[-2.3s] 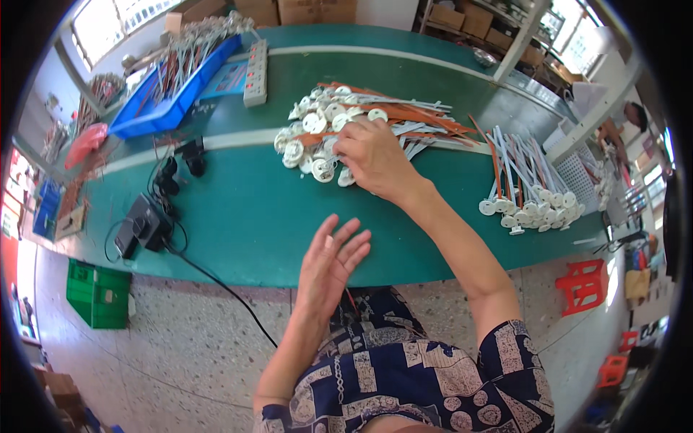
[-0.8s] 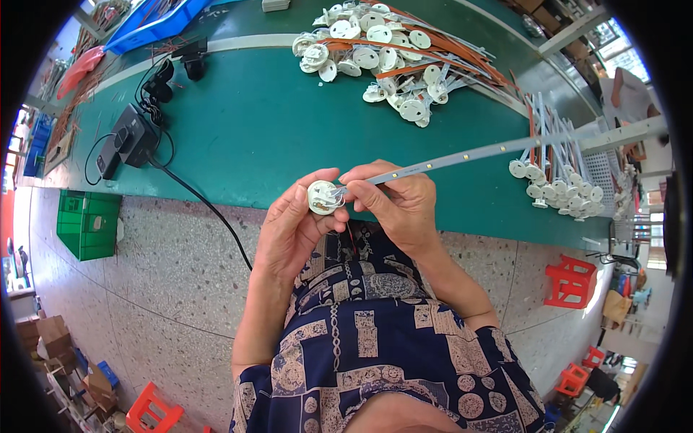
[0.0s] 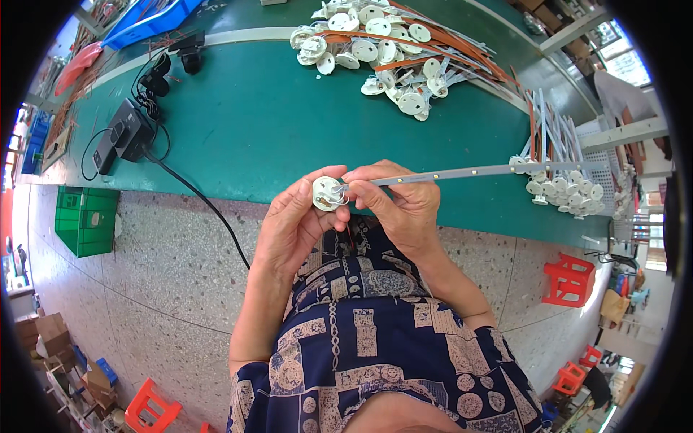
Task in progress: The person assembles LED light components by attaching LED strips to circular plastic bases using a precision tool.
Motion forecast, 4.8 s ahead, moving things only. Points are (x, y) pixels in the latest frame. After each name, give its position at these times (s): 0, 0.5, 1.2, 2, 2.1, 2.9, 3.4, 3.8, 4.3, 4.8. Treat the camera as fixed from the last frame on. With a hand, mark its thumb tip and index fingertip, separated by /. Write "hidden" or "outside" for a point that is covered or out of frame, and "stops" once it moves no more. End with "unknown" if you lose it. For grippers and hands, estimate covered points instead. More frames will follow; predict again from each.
LED strip with round white base: (449, 174) (448, 199) (424, 236) (437, 228) (430, 179) (483, 154) (619, 143) (595, 171) hidden hidden
left hand: (301, 178)/(339, 172) (304, 180)/(334, 170) (312, 183)/(333, 168) (311, 179)/(334, 169) (309, 180)/(333, 168) (378, 195)/(382, 170) (380, 184)/(384, 162) (379, 185)/(381, 161) (366, 177)/(368, 153) (299, 168)/(305, 150)
right hand: (355, 189)/(347, 182) (349, 196)/(346, 185) (338, 201)/(341, 197) (339, 191)/(338, 186) (339, 185)/(341, 184) (409, 185)/(408, 182) (609, 199)/(609, 203) (603, 186)/(602, 185) (573, 103)/(568, 109) (439, 56)/(433, 53)

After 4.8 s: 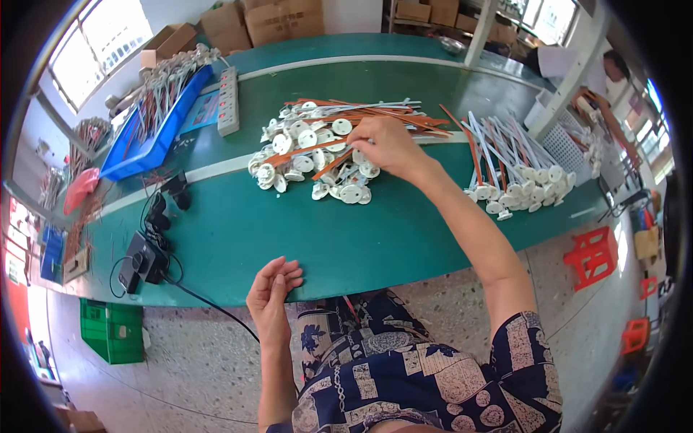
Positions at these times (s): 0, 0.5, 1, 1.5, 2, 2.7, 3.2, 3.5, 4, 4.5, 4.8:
LED strip with round white base: (344, 141) (296, 200) (289, 252) (343, 260) (365, 254) (370, 236) (364, 240) (407, 234) (409, 261) (416, 270) (415, 270)
left hand: (279, 274)/(281, 259) (274, 278)/(270, 250) (261, 321)/(256, 292) (262, 319)/(256, 285) (259, 302)/(272, 274) (283, 298)/(297, 271) (316, 306)/(323, 275) (327, 305)/(324, 269) (311, 293)/(316, 262) (305, 291)/(314, 260) (305, 291)/(315, 260)
right hand: (356, 145)/(353, 143) (286, 226)/(284, 226) (290, 282)/(286, 278) (285, 300)/(281, 299) (302, 297)/(295, 291) (317, 272)/(313, 277) (325, 276)/(323, 278) (339, 277)/(330, 269) (339, 275)/(333, 268) (335, 283)/(333, 279) (336, 283)/(334, 278)

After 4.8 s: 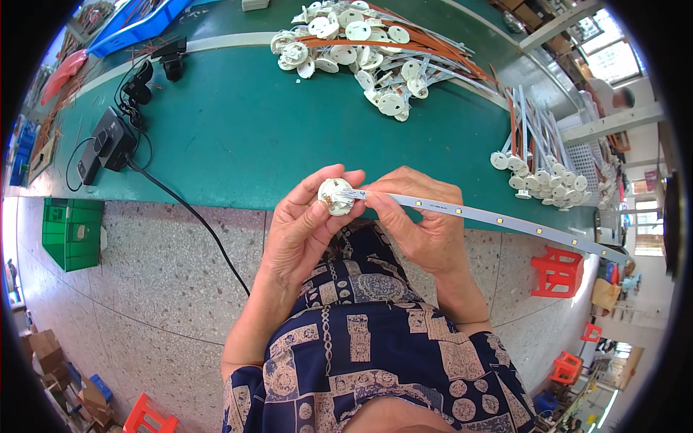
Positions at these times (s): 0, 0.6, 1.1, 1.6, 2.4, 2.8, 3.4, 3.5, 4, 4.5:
LED strip with round white base: (471, 214) (464, 232) (432, 255) (436, 257) (449, 191) (440, 244) (427, 256) (429, 254) (451, 221) (505, 73)
left hand: (322, 201)/(337, 165) (324, 190)/(337, 163) (309, 188)/(319, 159) (310, 185)/(320, 156) (303, 177)/(310, 152) (283, 166)/(320, 147) (272, 151)/(345, 140) (273, 152)/(346, 141) (286, 150)/(349, 144) (345, 155)/(382, 154)
right hand: (370, 200)/(368, 193) (359, 200)/(359, 198) (343, 203)/(345, 197) (346, 196)/(345, 190) (330, 171)/(327, 170) (345, 198)/(341, 194) (332, 213)/(331, 207) (334, 213)/(332, 207) (340, 203)/(336, 198) (485, 155)/(479, 161)

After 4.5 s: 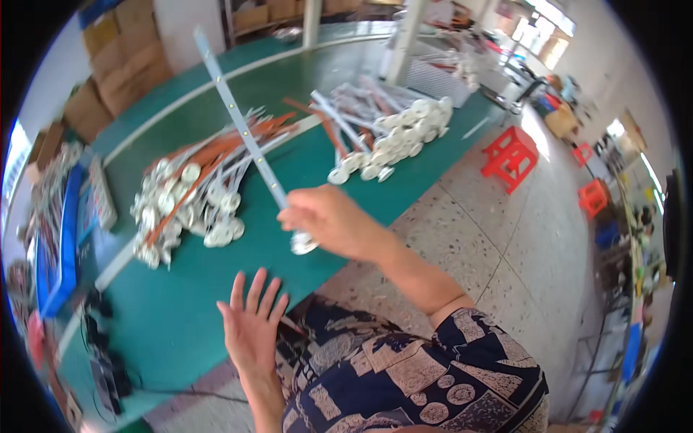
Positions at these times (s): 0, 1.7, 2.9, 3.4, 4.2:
LED strip with round white base: hidden hidden (216, 254) (272, 239) (310, 285)
left hand: (219, 302)/(246, 274) (214, 319)/(218, 300) (222, 349)/(241, 328) (236, 338)/(227, 310) (235, 334)/(221, 305)
right hand: (289, 219)/(297, 221) (178, 213)/(177, 210) (219, 309)/(227, 321) (237, 306)/(232, 313) (246, 311)/(238, 316)

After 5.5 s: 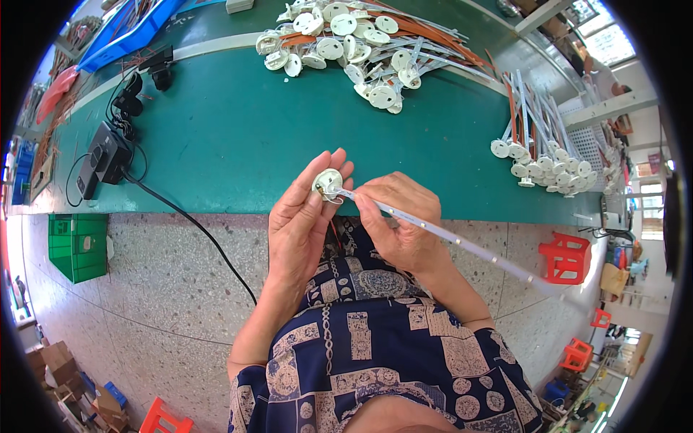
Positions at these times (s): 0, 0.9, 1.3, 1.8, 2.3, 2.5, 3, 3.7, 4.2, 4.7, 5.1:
LED strip with round white base: (449, 237) (443, 239) (429, 257) (444, 152) (440, 170) (436, 205) (448, 144) (575, 122) hidden hidden hidden
left hand: (321, 191)/(326, 154) (307, 185)/(319, 155) (309, 187)/(315, 155) (301, 177)/(309, 151) (273, 147)/(327, 131) (272, 147)/(327, 133) (283, 146)/(331, 133) (327, 156)/(350, 140) (322, 158)/(346, 141) (329, 161)/(352, 143) unknown
right hand: (359, 201)/(359, 194) (351, 194)/(349, 190) (347, 195)/(346, 191) (334, 170)/(334, 179) (331, 191)/(329, 200) (331, 193)/(323, 198) (346, 179)/(340, 185) (576, 140)/(575, 141) (548, 140)/(552, 132) (548, 111)/(551, 120) (442, 57)/(446, 67)

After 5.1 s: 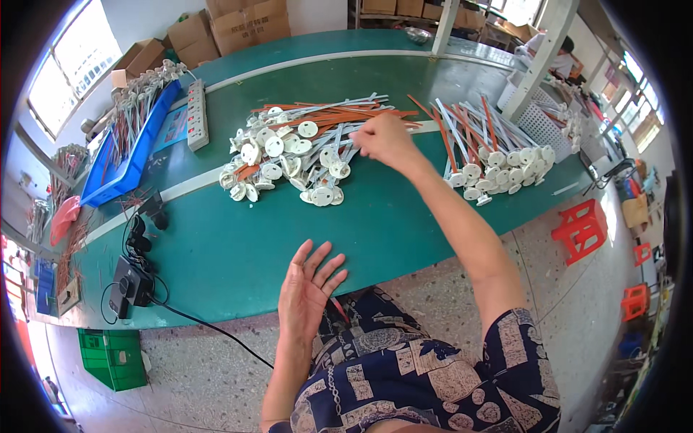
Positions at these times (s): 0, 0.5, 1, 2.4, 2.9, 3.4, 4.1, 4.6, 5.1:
LED strip with round white base: (349, 146) (331, 177) (325, 218) (331, 213) (360, 258) (375, 285) (402, 256) (405, 251) (413, 254)
right hand: (354, 138)/(363, 143) (326, 195)/(335, 209) (319, 252)/(327, 263) (333, 197)/(316, 218) (298, 280)/(285, 280) (313, 287)/(299, 279) (325, 276)/(316, 277) (331, 273)/(326, 271) (330, 275)/(325, 272)

